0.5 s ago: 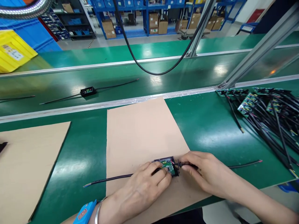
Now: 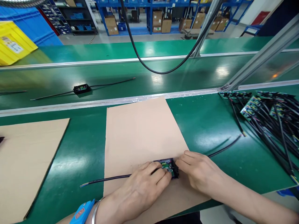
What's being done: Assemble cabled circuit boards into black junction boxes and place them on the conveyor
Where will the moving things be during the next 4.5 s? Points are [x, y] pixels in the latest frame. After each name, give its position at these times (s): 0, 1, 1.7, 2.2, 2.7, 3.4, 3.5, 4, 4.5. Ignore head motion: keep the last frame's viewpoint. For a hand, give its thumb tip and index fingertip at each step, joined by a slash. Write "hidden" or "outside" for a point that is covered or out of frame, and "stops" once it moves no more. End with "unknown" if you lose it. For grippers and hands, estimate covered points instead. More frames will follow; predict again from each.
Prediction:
black junction box with cabled board: [167, 169] [163, 168] [167, 167] [164, 168] [163, 167] [143, 85] stops
left hand: [163, 182]/[170, 176] [161, 178]/[167, 165] [164, 171]/[169, 161] [166, 190]/[175, 170] [144, 185]/[157, 167] [110, 94]/[106, 87] [98, 110]/[95, 103] outside outside
right hand: [189, 167]/[183, 174] [183, 169]/[176, 166] [178, 171]/[173, 164] [185, 166]/[176, 165] [191, 168]/[183, 160] [159, 83]/[162, 81] [150, 100]/[150, 96] outside outside

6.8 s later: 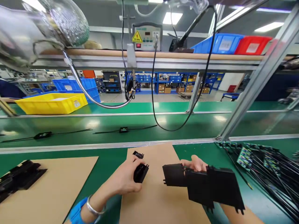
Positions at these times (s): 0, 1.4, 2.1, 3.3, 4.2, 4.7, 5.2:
green circuit board with cables: hidden hidden hidden [203, 159] [204, 197] [220, 223] [195, 218]

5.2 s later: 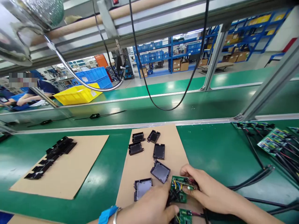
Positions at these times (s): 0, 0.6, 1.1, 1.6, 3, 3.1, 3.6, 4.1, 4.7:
black junction box: [160, 171] [160, 171] [160, 171] [159, 166] [159, 165] [159, 165] [157, 166] stops
green circuit board with cables: [179, 189] [165, 158] [162, 158] [158, 162] [159, 165] [159, 165] [157, 166] [157, 164] [155, 164]
green circuit board with cables: [184, 217] [171, 206] stops
left hand: [176, 211]/[174, 191] [146, 169]/[157, 157] [155, 161]/[156, 161] [151, 171]/[150, 167] [152, 171]/[156, 160] [153, 172]/[155, 161] [151, 172]/[155, 159] [149, 163]/[151, 167] [145, 170]/[149, 170]
right hand: [188, 188]/[183, 183] [171, 162]/[178, 174] [172, 160]/[171, 163] [168, 159]/[166, 160] [164, 162]/[162, 165] [163, 163]/[161, 164] [160, 163]/[158, 164] [161, 164]/[160, 166] [158, 168]/[160, 170]

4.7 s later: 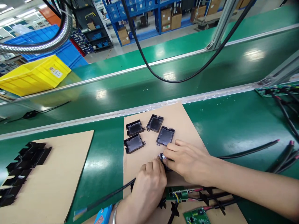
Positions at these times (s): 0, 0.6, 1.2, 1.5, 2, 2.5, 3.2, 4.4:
black junction box: [165, 162] [171, 163] [175, 162] [176, 159] [171, 157] [168, 159] [169, 156] [161, 107]
green circuit board with cables: [164, 161] [170, 164] [174, 162] [178, 158] [170, 155] [167, 156] [169, 155] [161, 107]
left hand: [152, 172]/[157, 168] [157, 165]/[164, 161] [157, 163]/[165, 156] [164, 172]/[181, 170] [164, 167]/[178, 164] [169, 173]/[179, 170] [164, 172]/[184, 164] [140, 130]/[142, 128]
right hand: [170, 169]/[174, 170] [172, 161]/[172, 161] [179, 164]/[172, 157] [200, 161]/[199, 163] [186, 157]/[192, 166] [189, 160]/[186, 162] [189, 159]/[193, 165] [184, 88]/[183, 91]

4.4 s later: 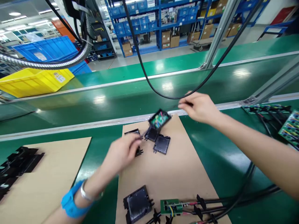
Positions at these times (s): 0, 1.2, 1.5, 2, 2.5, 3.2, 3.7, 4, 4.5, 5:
black junction box: [160, 119] [86, 114] stops
black junction box: [138, 203] [138, 203] [141, 208] [153, 189] [151, 187] [154, 185] stops
green circuit board with cables: [160, 119] [86, 114] stops
green circuit board with cables: [171, 207] [152, 171] [155, 190] [164, 173] [155, 187] [156, 185] [156, 186] [154, 187] [155, 185] [152, 184]
left hand: [139, 139]/[141, 137] [153, 180]/[152, 174] [128, 212]/[139, 191] [141, 180]/[150, 178] [138, 190]/[147, 173] [145, 196]/[150, 174] [143, 194]/[150, 174] [144, 194]/[150, 174] [139, 191]/[145, 184] [134, 191]/[141, 195]
right hand: [180, 103]/[179, 105] [165, 177]/[163, 178] [168, 192]/[167, 196] [172, 177]/[164, 166] [160, 185]/[152, 182] [159, 178]/[154, 179] [160, 177]/[156, 181] [154, 179]/[153, 180] [153, 180]/[153, 183] [152, 181]/[153, 180]

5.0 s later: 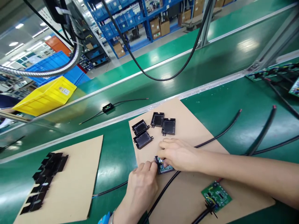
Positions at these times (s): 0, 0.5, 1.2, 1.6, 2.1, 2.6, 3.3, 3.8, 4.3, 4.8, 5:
black junction box: [164, 164] [168, 162] [168, 158] [168, 157] [171, 157] [168, 154] [156, 143] [162, 157] [158, 149] [143, 94] [140, 95]
black junction box: [169, 126] [169, 126] [169, 126] [169, 126] [169, 126] [169, 126] [169, 126] [169, 126] [169, 126] [168, 128] [167, 143]
green circuit board with cables: [164, 166] [168, 163] [166, 157] [165, 155] [171, 155] [167, 153] [155, 142] [162, 156] [159, 149] [143, 94] [140, 95]
left hand: [148, 172]/[155, 174] [153, 166]/[156, 172] [169, 170]/[176, 166] [166, 171]/[173, 171] [165, 174]/[175, 171] [165, 176]/[174, 163] [151, 155]/[149, 139] [172, 169]/[168, 154] [163, 157]/[162, 141] [150, 100]/[148, 94] [164, 123]/[162, 114]
right hand: [163, 161]/[163, 160] [161, 166]/[161, 154] [187, 147]/[185, 152] [183, 150]/[190, 154] [185, 154]/[187, 157] [186, 151]/[180, 150] [174, 138]/[172, 140] [178, 151]/[180, 157] [179, 141]/[176, 144] [171, 133]/[171, 133] [179, 152]/[175, 149]

